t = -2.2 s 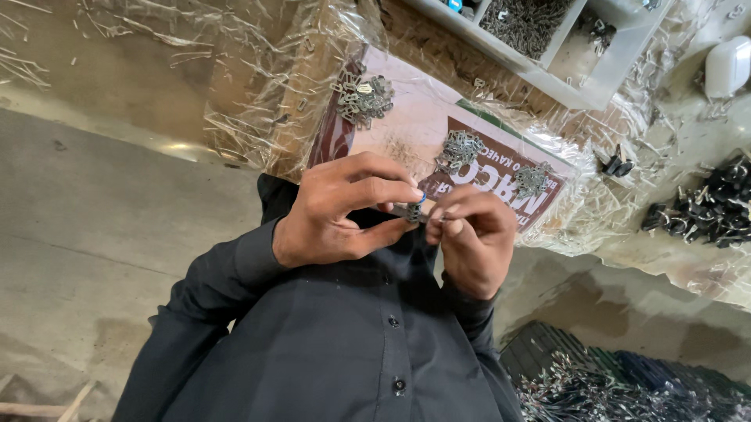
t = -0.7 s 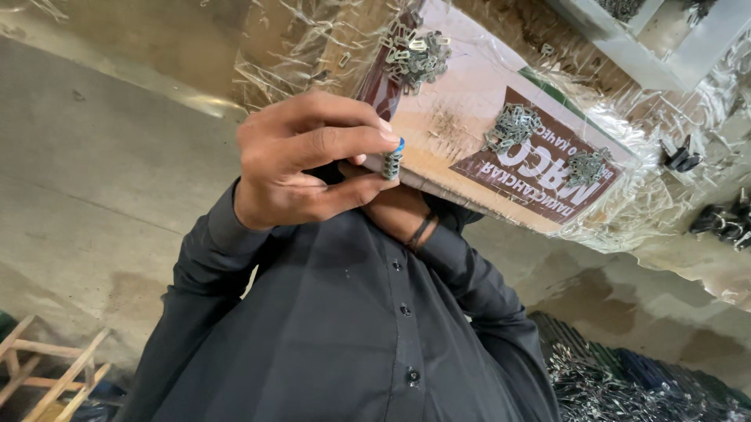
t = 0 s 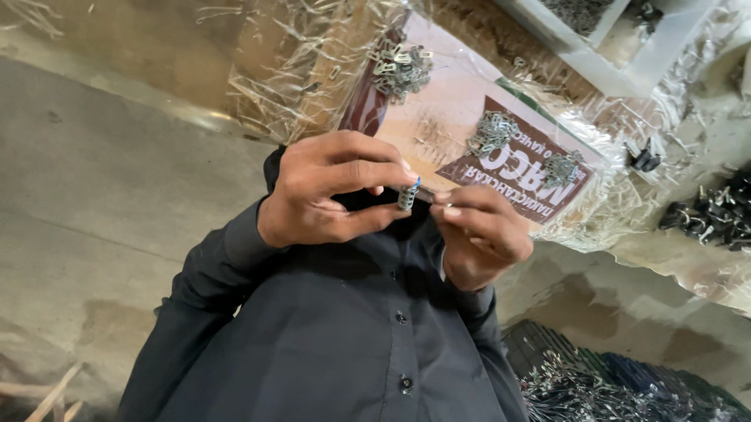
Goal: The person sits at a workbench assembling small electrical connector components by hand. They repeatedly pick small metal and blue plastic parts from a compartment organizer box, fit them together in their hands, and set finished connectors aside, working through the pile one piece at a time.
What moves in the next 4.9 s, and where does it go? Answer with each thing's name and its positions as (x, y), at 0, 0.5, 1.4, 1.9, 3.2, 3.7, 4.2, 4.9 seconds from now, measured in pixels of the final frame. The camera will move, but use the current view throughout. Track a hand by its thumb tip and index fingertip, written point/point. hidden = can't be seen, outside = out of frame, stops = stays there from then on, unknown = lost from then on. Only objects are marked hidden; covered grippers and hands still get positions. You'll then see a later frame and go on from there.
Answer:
small metal cylinder with blue cap: (408, 195) (429, 195) (456, 198) (465, 196) (458, 182) (447, 154) (488, 191) (505, 215)
left hand: (402, 207)/(407, 176) (421, 212)/(430, 178) (451, 216)/(463, 178) (457, 195)/(467, 180) (453, 196)/(474, 172) (442, 171)/(457, 141) (473, 208)/(497, 178) (490, 232)/(519, 200)
right hand: (430, 213)/(447, 205) (439, 202)/(455, 198) (457, 211)/(470, 179) (459, 211)/(471, 186) (452, 196)/(458, 176) (484, 210)/(514, 201) (458, 220)/(523, 200) (514, 209)/(531, 205)

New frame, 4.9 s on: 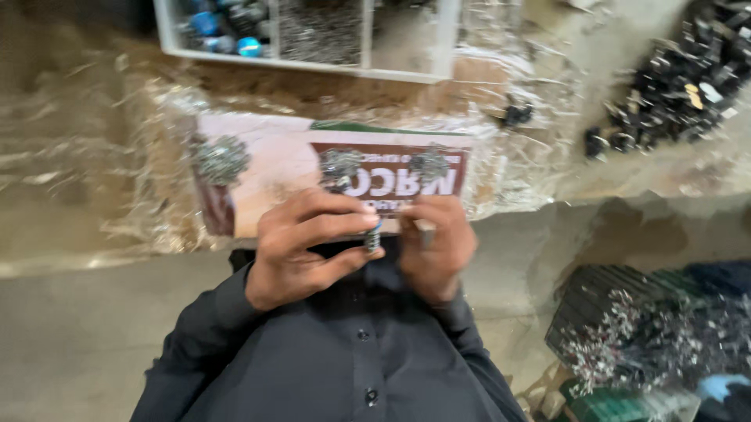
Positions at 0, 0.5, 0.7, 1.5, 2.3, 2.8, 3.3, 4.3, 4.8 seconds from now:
small metal cylinder with blue cap: (372, 236) (369, 231) (368, 231) (192, 234) (243, 226) (214, 242) (314, 239) (334, 235) (356, 261)
left hand: (373, 253)/(370, 221) (365, 243)/(362, 213) (363, 240)/(363, 213) (215, 240)/(165, 224) (256, 237)/(216, 214) (240, 252)/(195, 232) (318, 249)/(298, 220) (336, 246)/(335, 216) (346, 268)/(349, 247)
right hand: (406, 214)/(414, 206) (388, 226)/(395, 223) (378, 221)/(387, 220) (266, 238)/(263, 190) (300, 240)/(304, 216) (309, 248)/(286, 235) (364, 235)/(360, 228) (356, 236)/(356, 225) (374, 256)/(378, 236)

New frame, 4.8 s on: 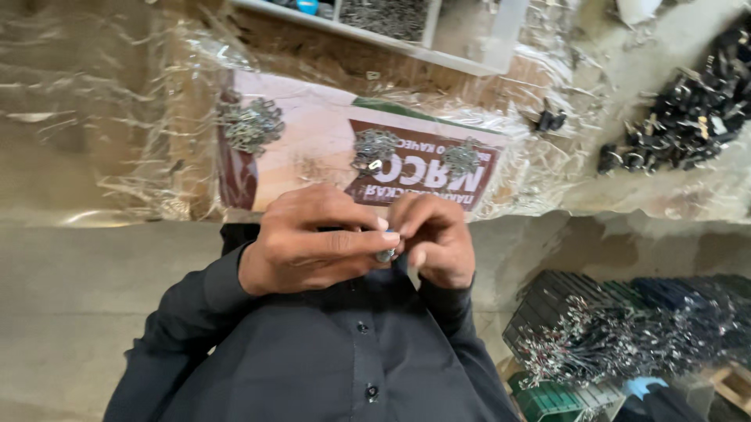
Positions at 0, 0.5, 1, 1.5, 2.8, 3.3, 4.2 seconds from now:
small metal cylinder with blue cap: (386, 250) (348, 219) (381, 228) (387, 221) (396, 226) (404, 223) (408, 222)
left hand: (372, 256)/(385, 235) (346, 229)/(343, 196) (377, 239)/(383, 209) (381, 237)/(389, 201) (390, 238)/(402, 208) (399, 239)/(409, 206) (397, 235)/(410, 200)
right hand: (395, 245)/(400, 226) (362, 214)/(396, 164) (402, 222)/(413, 218) (397, 217)/(414, 215) (426, 211)/(459, 193) (428, 233)/(439, 228) (413, 222)/(426, 217)

